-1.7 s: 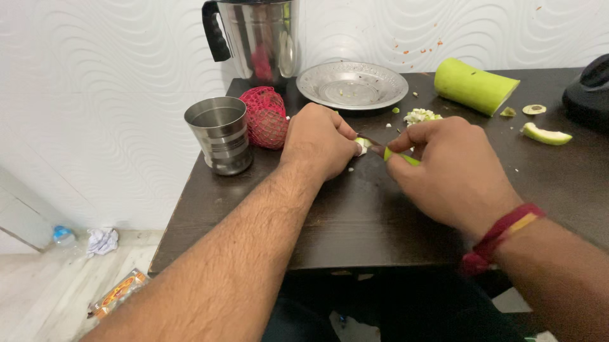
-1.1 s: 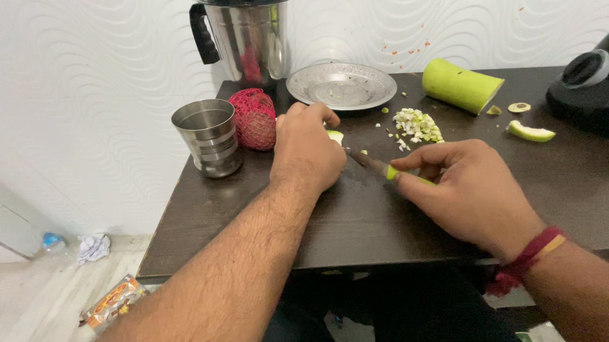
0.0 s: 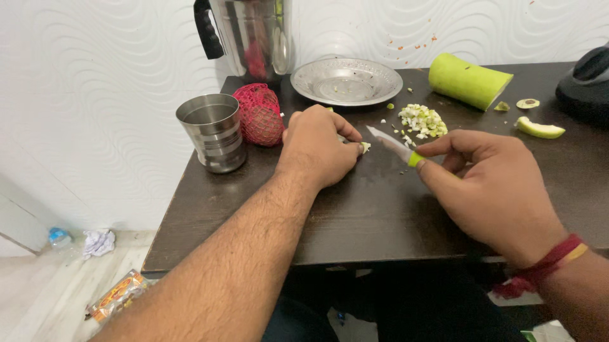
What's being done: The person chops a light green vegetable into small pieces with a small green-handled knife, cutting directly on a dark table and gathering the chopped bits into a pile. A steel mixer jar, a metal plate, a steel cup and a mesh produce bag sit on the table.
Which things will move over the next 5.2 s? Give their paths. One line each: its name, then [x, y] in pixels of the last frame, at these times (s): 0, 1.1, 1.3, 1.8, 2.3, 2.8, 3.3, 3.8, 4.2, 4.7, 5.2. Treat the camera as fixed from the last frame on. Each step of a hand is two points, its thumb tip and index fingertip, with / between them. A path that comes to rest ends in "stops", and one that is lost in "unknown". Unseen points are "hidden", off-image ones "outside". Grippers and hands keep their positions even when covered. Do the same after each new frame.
small green-handled knife: [407, 155] [410, 150] [402, 161] [395, 166] [403, 161] [405, 159] [402, 163] [398, 164] [394, 167] [404, 160] [405, 159]
small light green vegetable piece: [364, 146] [366, 145] [364, 145] [363, 144] [352, 141] [357, 143] [362, 145] [360, 145] stops
left hand: [362, 150]/[357, 143] [358, 147]/[355, 144] [360, 146]/[354, 143] [358, 148]/[353, 147] [343, 145]/[346, 142] [353, 146]/[352, 142] [351, 146]/[350, 139] [351, 147]/[352, 142] [346, 145]/[351, 144] [351, 146]/[352, 140] [345, 147]/[349, 147]
right hand: [428, 171]/[424, 159] [424, 162]/[421, 152] [414, 170]/[415, 164] [401, 173]/[406, 165] [417, 174]/[418, 165] [420, 170]/[416, 159] [414, 172]/[415, 163] [414, 177]/[411, 165] [407, 181]/[407, 166] [416, 172]/[414, 160] [417, 172]/[415, 157]

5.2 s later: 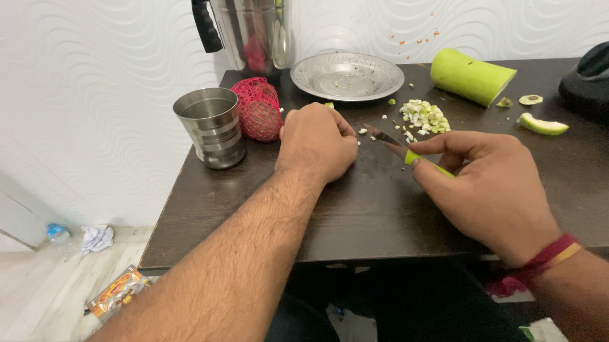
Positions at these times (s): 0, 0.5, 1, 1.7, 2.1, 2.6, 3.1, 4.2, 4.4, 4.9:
small green-handled knife: [406, 155] [400, 163] [432, 156] [392, 162] [424, 157] [398, 157] [418, 157] [418, 148] [400, 165] [411, 158]
small light green vegetable piece: [358, 143] hidden hidden hidden hidden hidden hidden hidden [339, 145] [346, 144]
left hand: [345, 143]/[350, 142] [350, 142]/[350, 142] [346, 143]/[346, 135] [347, 143]/[347, 142] [348, 148]/[358, 142] [340, 143]/[345, 142] [345, 143]/[345, 142] [334, 137]/[340, 132] [320, 125]/[336, 120] [338, 142]/[348, 133]
right hand: [419, 168]/[417, 152] [414, 175]/[411, 162] [455, 169]/[455, 158] [393, 172]/[402, 161] [450, 169]/[448, 161] [415, 169]/[412, 158] [443, 175]/[437, 163] [434, 159]/[435, 151] [424, 179]/[418, 169] [432, 171]/[425, 159]

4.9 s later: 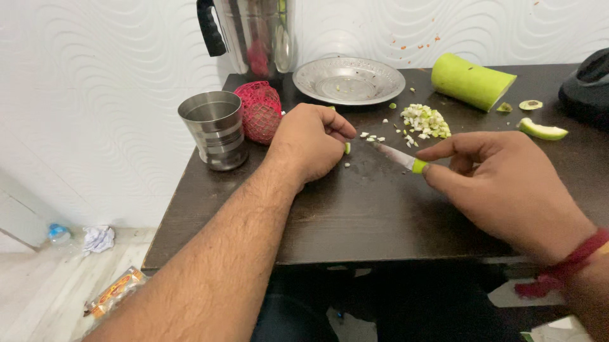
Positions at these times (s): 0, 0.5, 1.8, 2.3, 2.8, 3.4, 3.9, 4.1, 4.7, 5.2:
small green-handled knife: [411, 162] [414, 157] [392, 156] [380, 155] [414, 166] [409, 157] [393, 160] [385, 164] [408, 156] [393, 158]
small light green vegetable piece: [347, 148] [358, 146] [352, 144] [353, 146] [352, 145] [353, 141] [354, 142] [354, 143] [352, 144] [361, 148]
left hand: [340, 146]/[349, 137] [350, 147]/[356, 143] [346, 142]/[354, 139] [346, 147]/[349, 141] [345, 143]/[346, 138] [340, 142]/[350, 134] [343, 143]/[348, 131] [344, 143]/[348, 128] [342, 144]/[348, 142] [352, 149]/[349, 149]
right hand: [432, 175]/[426, 164] [436, 172]/[429, 159] [410, 165]/[400, 159] [401, 168]/[396, 159] [427, 177]/[425, 166] [422, 167]/[419, 157] [409, 173]/[406, 161] [396, 176]/[396, 163] [424, 169]/[424, 158] [411, 169]/[408, 162]

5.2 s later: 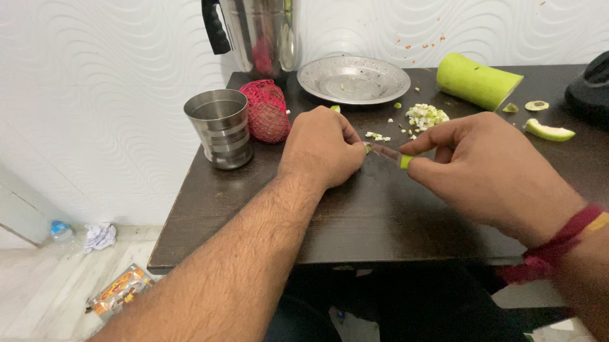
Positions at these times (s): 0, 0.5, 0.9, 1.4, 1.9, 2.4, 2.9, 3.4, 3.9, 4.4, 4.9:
small green-handled knife: [399, 158] [395, 150] [396, 148] [394, 176] [420, 161] [411, 158] [401, 165] [406, 153] [397, 161] [413, 145] [405, 169]
left hand: [357, 149]/[354, 148] [356, 149]/[354, 149] [360, 150]/[355, 149] [362, 150]/[361, 140] [355, 146]/[355, 145] [353, 145]/[351, 127] [353, 146]/[352, 129] [354, 146]/[355, 126] [354, 146]/[359, 128] [350, 146]/[354, 129] [345, 141]/[355, 135]
right hand: [417, 169]/[414, 161] [414, 155]/[412, 154] [415, 151]/[419, 148] [400, 189]/[401, 173] [447, 177]/[437, 161] [427, 170]/[426, 161] [416, 180]/[416, 166] [420, 165]/[420, 158] [408, 172]/[406, 160] [436, 159]/[432, 145] [420, 184]/[420, 175]

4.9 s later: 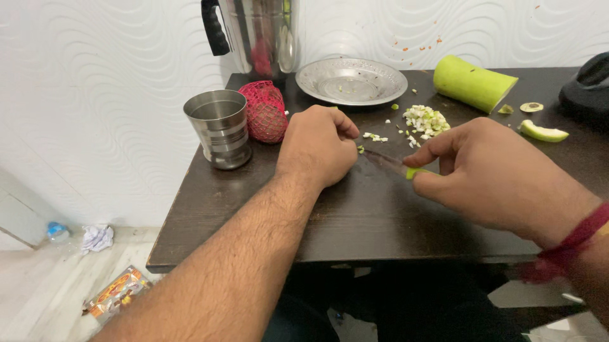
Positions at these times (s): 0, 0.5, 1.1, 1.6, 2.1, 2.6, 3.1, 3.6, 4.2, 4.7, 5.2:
small green-handled knife: [402, 169] [413, 155] [414, 153] [408, 164] [400, 158] [395, 156] [388, 142] [387, 143] [415, 150] [393, 151] [393, 160]
left hand: [344, 142]/[353, 136] [367, 152]/[373, 143] [362, 142]/[375, 127] [338, 136]/[354, 106] [342, 146]/[352, 125] [346, 146]/[354, 139] [345, 142]/[352, 140] [345, 144]/[349, 144] [343, 144]/[348, 148] [350, 146]/[348, 146] [350, 146]/[349, 147]
right hand: [418, 183]/[418, 175] [433, 166]/[430, 157] [434, 167]/[434, 155] [433, 173]/[433, 168] [415, 170]/[416, 161] [409, 164]/[411, 158] [407, 146]/[413, 140] [409, 147]/[405, 147] [427, 161]/[431, 153] [414, 164]/[410, 157] [399, 170]/[401, 165]

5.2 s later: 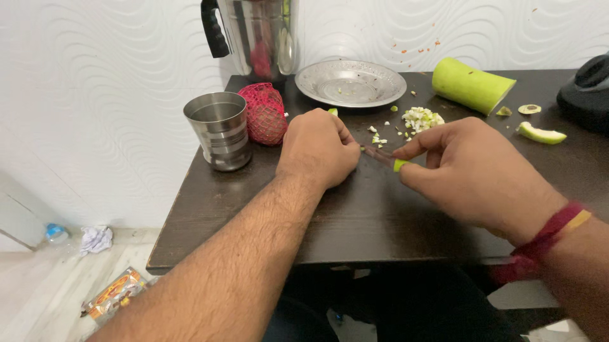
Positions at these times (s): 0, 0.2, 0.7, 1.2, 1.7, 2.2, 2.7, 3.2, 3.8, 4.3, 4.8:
small green-handled knife: [392, 162] [395, 153] [392, 153] [384, 165] [393, 152] [388, 161] [405, 158] [388, 159] [388, 154] [404, 167] [412, 158]
right hand: [398, 173]/[400, 167] [411, 164]/[411, 158] [410, 164]/[406, 157] [394, 177]/[398, 167] [412, 164]/[410, 158] [403, 172]/[400, 164] [418, 167]/[421, 167] [401, 171]/[403, 163] [406, 167]/[405, 161] [422, 174]/[425, 175] [428, 175]/[424, 158]

